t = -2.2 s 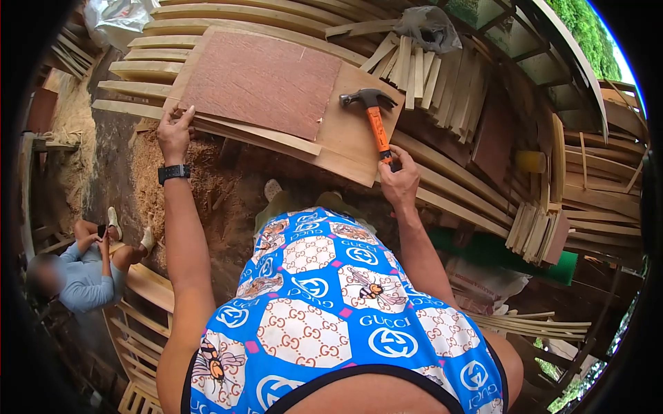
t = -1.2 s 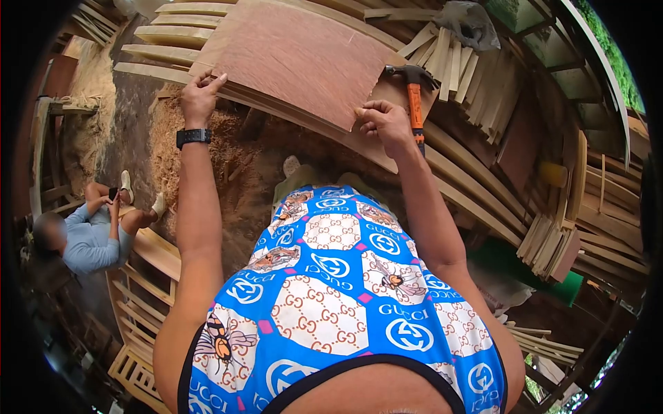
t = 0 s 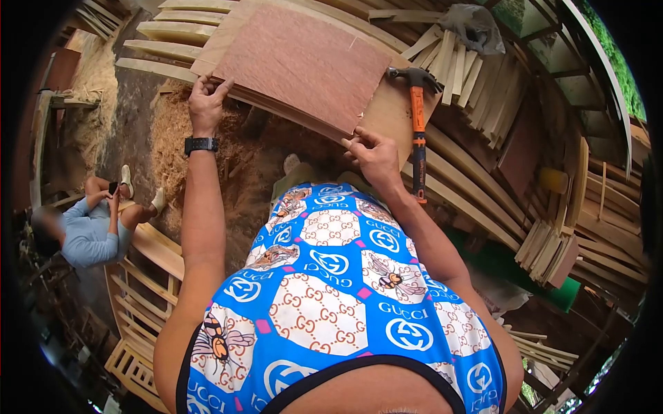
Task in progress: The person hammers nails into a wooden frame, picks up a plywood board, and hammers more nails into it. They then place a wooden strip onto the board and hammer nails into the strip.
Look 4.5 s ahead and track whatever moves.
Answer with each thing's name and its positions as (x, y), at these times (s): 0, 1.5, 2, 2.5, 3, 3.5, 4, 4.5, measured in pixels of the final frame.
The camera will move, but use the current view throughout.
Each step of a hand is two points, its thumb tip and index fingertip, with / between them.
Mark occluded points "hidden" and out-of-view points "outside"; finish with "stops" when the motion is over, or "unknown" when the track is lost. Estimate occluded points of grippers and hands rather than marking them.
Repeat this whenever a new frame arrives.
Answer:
reddish plywood board: (302, 68) (319, 67) (325, 68) (325, 67) (326, 69) (325, 67) (320, 68) (318, 69)
left hand: (231, 79)/(217, 73) (237, 87)/(227, 74) (246, 77)/(238, 85) (248, 76)/(242, 81) (248, 78)/(238, 85) (259, 81)/(240, 77) (252, 82)/(235, 78) (252, 81)/(236, 78)
right hand: (347, 141)/(349, 131) (368, 148)/(374, 136) (375, 150)/(379, 144) (370, 147)/(369, 148) (369, 148)/(373, 142) (373, 152)/(379, 147) (376, 149)/(385, 149) (373, 147)/(383, 149)

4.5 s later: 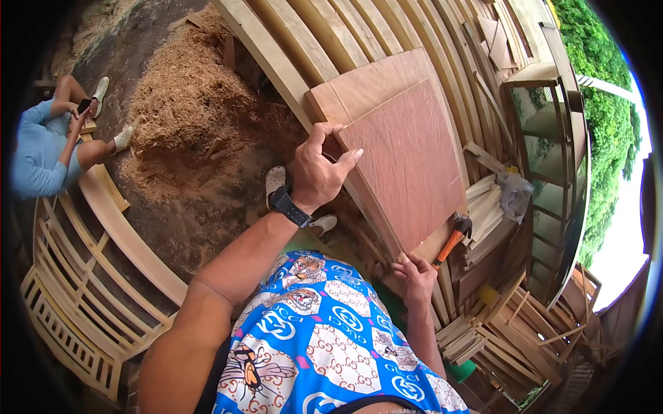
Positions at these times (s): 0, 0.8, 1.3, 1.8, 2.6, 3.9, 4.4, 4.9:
bunch of small nails: hidden hidden hidden hidden hidden (419, 168) (406, 179) (406, 179)
left hand: (359, 150)/(341, 128) (351, 139)/(331, 142) (332, 116)/(318, 124) (322, 109)/(308, 119) (339, 125)/(321, 125) (411, 172)/(413, 153) (402, 188)/(399, 178) (406, 231)/(402, 223)
right hand: (405, 256)/(405, 254) (409, 250)/(404, 249) (502, 205)/(500, 197) (493, 167)/(495, 165) (503, 173)/(505, 172) (419, 166)/(413, 160) (509, 194)/(509, 189) (487, 163)/(494, 156)

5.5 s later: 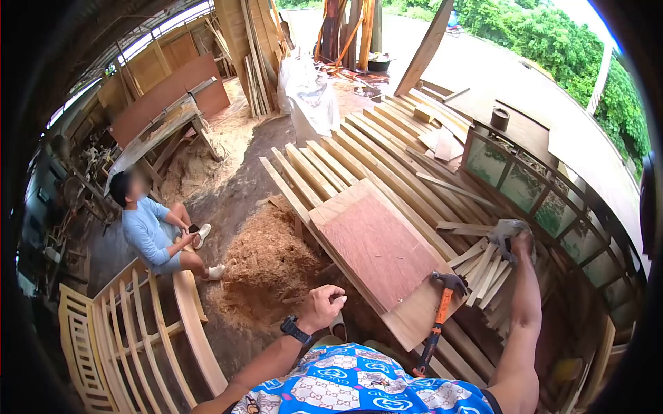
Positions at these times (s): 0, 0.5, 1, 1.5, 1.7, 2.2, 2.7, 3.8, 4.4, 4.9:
left hand: (344, 297)/(341, 292) (354, 301)/(351, 297) (363, 306)/(362, 301) (354, 309)/(352, 305) (354, 309)/(351, 304) (361, 313)/(360, 311) (355, 314)/(353, 310) (366, 296)/(365, 290) (387, 253)/(387, 250) (379, 254)/(381, 250)
right hand: (515, 236)/(519, 235) (522, 238)/(521, 240) (507, 243)/(515, 241) (508, 243)/(511, 240) (512, 238)/(514, 236) (517, 232)/(517, 228) (470, 232)/(468, 230) (388, 252)/(391, 251) stops

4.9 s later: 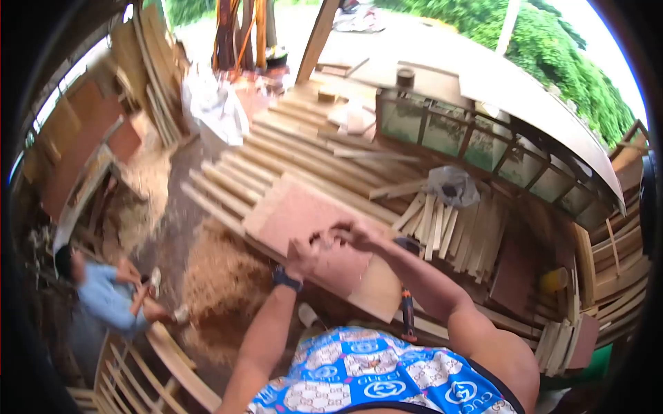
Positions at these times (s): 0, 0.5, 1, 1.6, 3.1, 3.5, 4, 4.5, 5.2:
claw hammer with orange and black handle: (407, 294) (407, 294) (402, 265) (368, 259) (289, 241) (294, 254) (302, 260) (310, 264) (295, 252)
bunch of small nails: (329, 238) (303, 249) stops
left hand: (320, 240)/(321, 235) (242, 246)/(242, 244) (260, 233)/(262, 233) (260, 234)/(260, 235) (264, 235)/(264, 233) (272, 239)/(261, 234) (282, 247)/(269, 240) (288, 251)/(283, 257) (288, 251)/(286, 263)
right hand: (331, 234)/(331, 233) (404, 291)/(413, 277) (408, 298)/(410, 282) (369, 290)/(372, 275) (307, 259)/(295, 235) (317, 272)/(304, 250) (328, 284)/(315, 259) (334, 290)/(321, 263) (321, 277)/(306, 253)

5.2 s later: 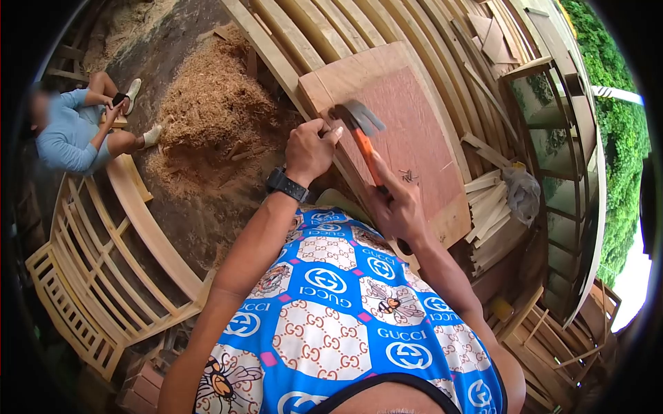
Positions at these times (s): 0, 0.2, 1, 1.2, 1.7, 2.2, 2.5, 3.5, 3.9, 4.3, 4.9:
claw hammer with orange and black handle: (368, 153) (390, 158) (372, 141) (418, 171) (438, 231) (418, 226) (399, 226) (402, 217) (405, 206) (393, 203) (388, 200)
left hand: (339, 129)/(327, 140) (341, 129)/(329, 140) (339, 119)/(325, 131) (339, 123)/(325, 128) (365, 153)/(358, 150) (334, 151)/(334, 150) (335, 190)/(338, 185) (347, 156)/(347, 153) (348, 155)/(345, 152) (348, 154)/(345, 151) (350, 160)/(346, 153)
right hand: (375, 194)/(376, 156) (382, 195)/(390, 156) (380, 183)/(382, 145) (406, 204)/(421, 170) (421, 254)/(442, 229) (409, 253)/(425, 226) (394, 252)/(406, 224) (395, 243)/(407, 215) (398, 237)/(410, 206) (392, 234)/(401, 201) (390, 229)/(393, 196)

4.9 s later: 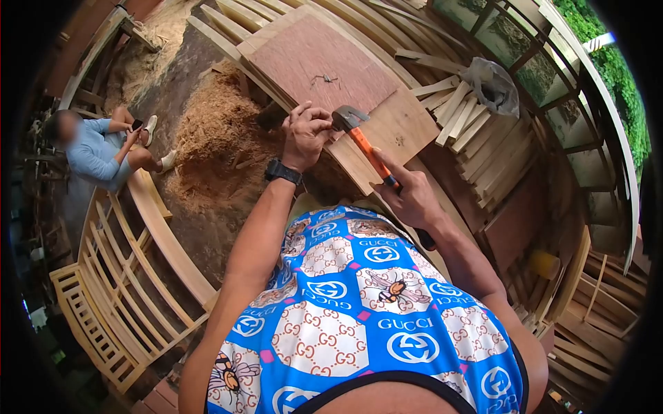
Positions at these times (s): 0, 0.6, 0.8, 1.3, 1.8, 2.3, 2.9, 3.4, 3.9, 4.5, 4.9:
claw hammer with orange and black handle: (369, 152) (381, 149) (391, 156) (397, 160) (396, 164) (396, 164) (396, 164) (396, 164) (396, 164) (394, 161) (386, 160)
reddish plywood board: (323, 72) (323, 72) (323, 72) (323, 72) (318, 75) (315, 78) (314, 78) (315, 79) (315, 76) (309, 77) (309, 77)
left hand: (333, 132)/(328, 126) (328, 135)/(327, 122) (320, 134)/(323, 112) (316, 137)/(319, 116) (315, 137)/(322, 122) (314, 136)/(319, 125) (312, 135)/(319, 125) (314, 134)/(319, 125) (314, 139)/(319, 127) (311, 133)/(315, 122) (303, 128)/(309, 120)
right hand: (383, 190)/(376, 149) (388, 188)/(390, 149) (396, 195)/(401, 159) (396, 186)/(406, 156) (387, 87)/(394, 84) (383, 91)/(392, 86) (383, 90)/(392, 86) (383, 89)/(391, 85) (390, 93)/(400, 83) (396, 194)/(391, 193) (379, 195)/(379, 194)

